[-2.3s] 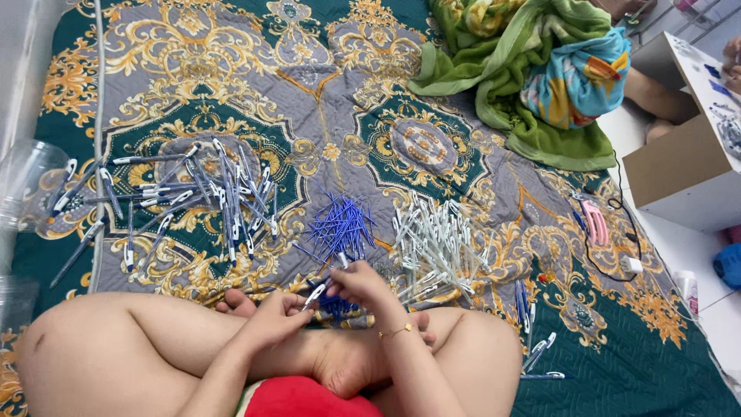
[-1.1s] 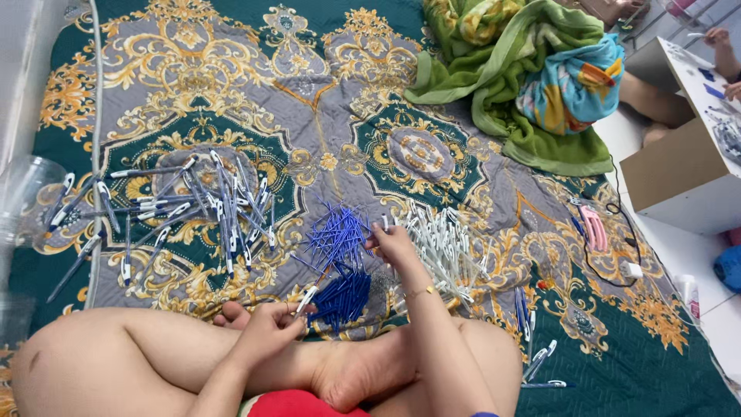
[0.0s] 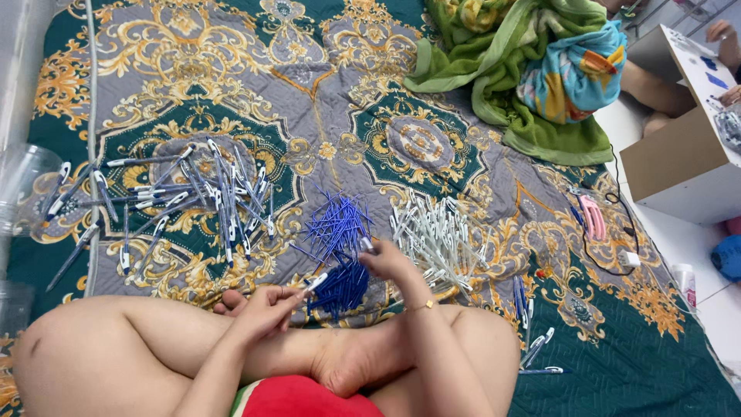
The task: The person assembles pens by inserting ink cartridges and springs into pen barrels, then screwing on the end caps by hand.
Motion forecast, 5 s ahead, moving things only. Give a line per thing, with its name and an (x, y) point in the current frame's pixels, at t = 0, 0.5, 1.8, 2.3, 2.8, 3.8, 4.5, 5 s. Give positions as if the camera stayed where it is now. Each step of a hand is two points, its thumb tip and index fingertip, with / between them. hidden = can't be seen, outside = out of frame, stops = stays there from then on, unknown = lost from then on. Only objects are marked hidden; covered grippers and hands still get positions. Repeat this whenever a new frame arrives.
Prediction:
pen with white clip: (367, 244) (382, 250) (452, 257) (399, 268) (352, 272) (329, 296) (327, 304) (363, 262)
clear pen with white clip: hidden hidden hidden hidden (272, 268) (287, 280) (289, 278) (304, 287)
left hand: (305, 295)/(311, 297) (303, 290)/(305, 306) (231, 249)/(198, 245) (210, 257)/(200, 260) (263, 251)/(275, 246) (288, 273)/(307, 264) (288, 274)/(305, 267) (309, 286)/(325, 288)
right hand: (361, 257)/(362, 262) (373, 254)/(384, 249) (439, 259)/(451, 249) (420, 230)/(386, 250) (345, 268)/(347, 265) (327, 292)/(318, 286) (314, 300)/(310, 291) (346, 247)/(340, 250)

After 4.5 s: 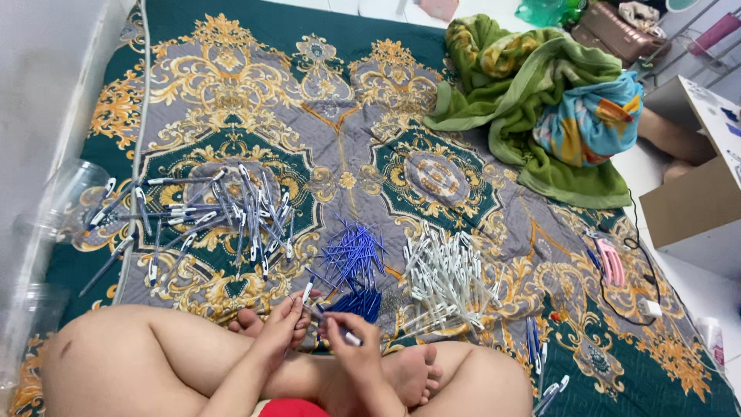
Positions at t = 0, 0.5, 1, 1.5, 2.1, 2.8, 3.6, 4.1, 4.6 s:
pen with white clip: (338, 329) (375, 291) (374, 281) (360, 316) (348, 319) (366, 295) (387, 288) (362, 360) (387, 333)
clear pen with white clip: (303, 301) (317, 311) (321, 315) (311, 310) (312, 307) (317, 308) (322, 316) (318, 331) (319, 332)
left hand: (303, 297)/(319, 292) (321, 310)/(337, 314) (321, 312)/(337, 319) (314, 298)/(324, 311) (315, 300)/(313, 308) (318, 307)/(333, 312) (323, 314)/(336, 322) (320, 322)/(332, 331) (321, 322)/(334, 335)
right hand: (326, 324)/(323, 315) (360, 275)/(354, 278) (360, 265)/(348, 275) (370, 299)/(344, 305) (336, 314)/(336, 311) (385, 285)/(376, 285) (368, 274)/(365, 283) (332, 297)/(322, 317) (375, 279)/(369, 287)

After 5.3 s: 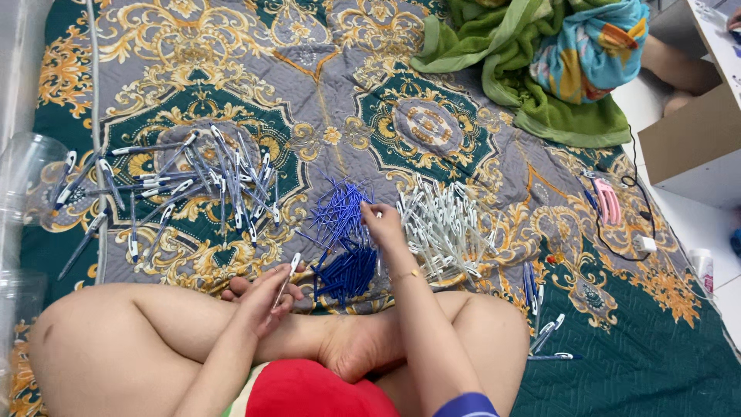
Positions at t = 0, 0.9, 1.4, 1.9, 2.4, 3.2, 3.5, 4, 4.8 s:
pen with white clip: (379, 217) (363, 247) (353, 268) (437, 246) (425, 274) (356, 255) (365, 264) (354, 276) (364, 255)
clear pen with white clip: (286, 281) (290, 286) (305, 249) (435, 216) hidden hidden hidden hidden hidden
clear pen with white clip: hidden hidden hidden hidden hidden (302, 241) (310, 254) (313, 260) (321, 266)
left hand: (292, 264)/(302, 265) (300, 268)/(309, 277) (306, 242)/(308, 237) (294, 245)/(273, 249) (229, 232)/(216, 225) (301, 247)/(325, 256) (313, 265)/(324, 262) (316, 268)/(325, 256) (318, 273)/(330, 267)
right hand: (353, 207)/(357, 215) (370, 239)/(370, 243) (326, 277)/(329, 274) (419, 247)/(424, 244) (404, 269)/(410, 276) (387, 243)/(359, 251) (360, 262)/(359, 261) (347, 271)/(346, 268) (348, 245)/(346, 241)

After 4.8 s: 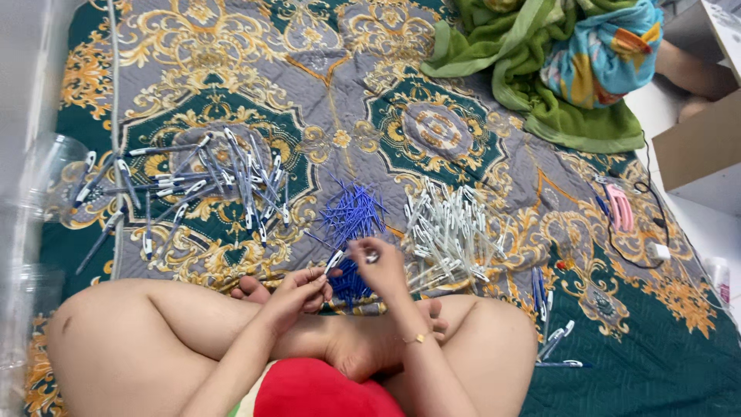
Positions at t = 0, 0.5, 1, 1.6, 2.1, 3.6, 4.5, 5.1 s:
pen with white clip: (372, 257) (367, 267) (362, 277) (335, 303) (355, 254) (376, 285) (370, 216) (345, 261)
clear pen with white clip: (329, 268) (321, 266) (319, 269) (323, 270) (327, 271) (329, 280) (312, 267) (325, 282)
blue ink cartridge: hidden hidden hidden hidden hidden (349, 261) (349, 221) hidden
left hand: (325, 274)/(338, 269) (322, 265)/(334, 272) (320, 269)/(331, 271) (325, 274)/(328, 266) (327, 275)/(338, 269) (328, 283)/(338, 286) (309, 267)/(327, 273) (323, 284)/(326, 284)
right hand: (355, 247)/(353, 243) (405, 239)/(379, 237) (347, 271)/(346, 262) (327, 285)/(330, 283) (335, 247)/(341, 265) (358, 249)/(355, 257) (355, 210)/(368, 219) (333, 265)/(338, 277)

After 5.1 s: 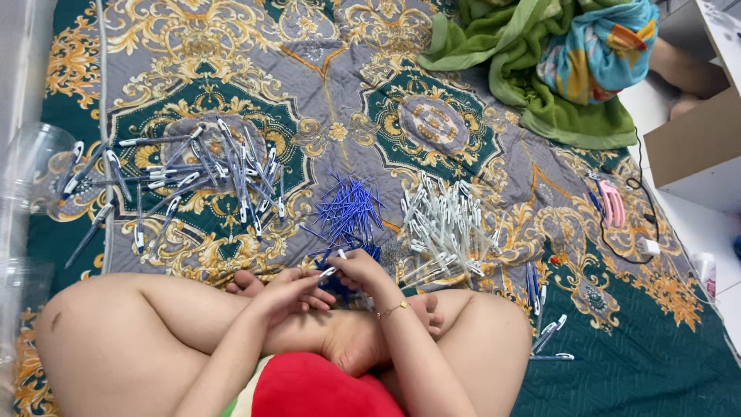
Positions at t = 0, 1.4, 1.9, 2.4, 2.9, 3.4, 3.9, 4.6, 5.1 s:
pen with white clip: (343, 255) (384, 233) (383, 239) (456, 231) hidden hidden hidden hidden hidden
clear pen with white clip: (323, 276) (318, 256) (363, 255) hidden hidden hidden hidden hidden hidden
left hand: (321, 278)/(324, 278) (312, 264)/(309, 248) (327, 277)/(324, 256) (326, 277)/(327, 272) (323, 276)/(326, 274) (317, 271)/(323, 272) (310, 244)/(317, 226) (224, 221)/(206, 198) (336, 287)/(338, 266)
right hand: (330, 259)/(336, 271) (372, 241)/(377, 247) (365, 241)/(370, 248) (441, 228)/(451, 234) (360, 267)/(364, 267) (350, 291)/(361, 287) (351, 291)/(362, 287) (349, 284)/(359, 283) (435, 239)/(427, 231)

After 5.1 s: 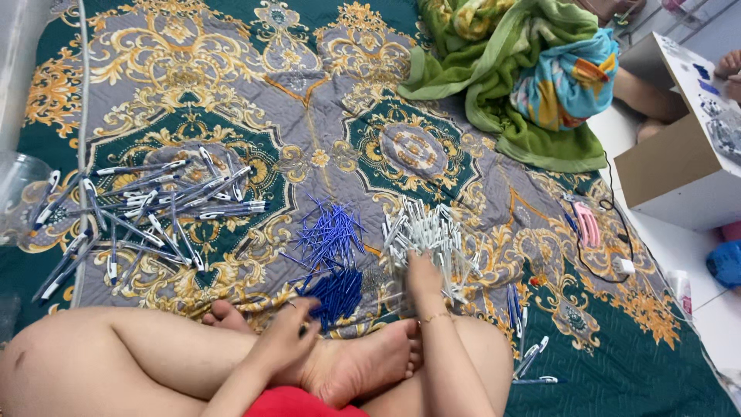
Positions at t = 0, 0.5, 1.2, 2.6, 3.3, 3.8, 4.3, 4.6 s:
clear pen with white clip: (304, 328) (280, 272) (266, 281) (269, 278) (269, 285) stops
left hand: (317, 323)/(319, 301) (262, 275)/(285, 277) (274, 285)/(276, 287) (286, 282)/(289, 283) (286, 288)/(287, 288) stops
right hand: (417, 269)/(409, 261) (289, 309)/(278, 297) (370, 283)/(369, 274) (367, 272)/(374, 269) (365, 278)/(369, 275) (369, 281)/(371, 274) (375, 277)/(375, 278) (371, 280)/(375, 279)

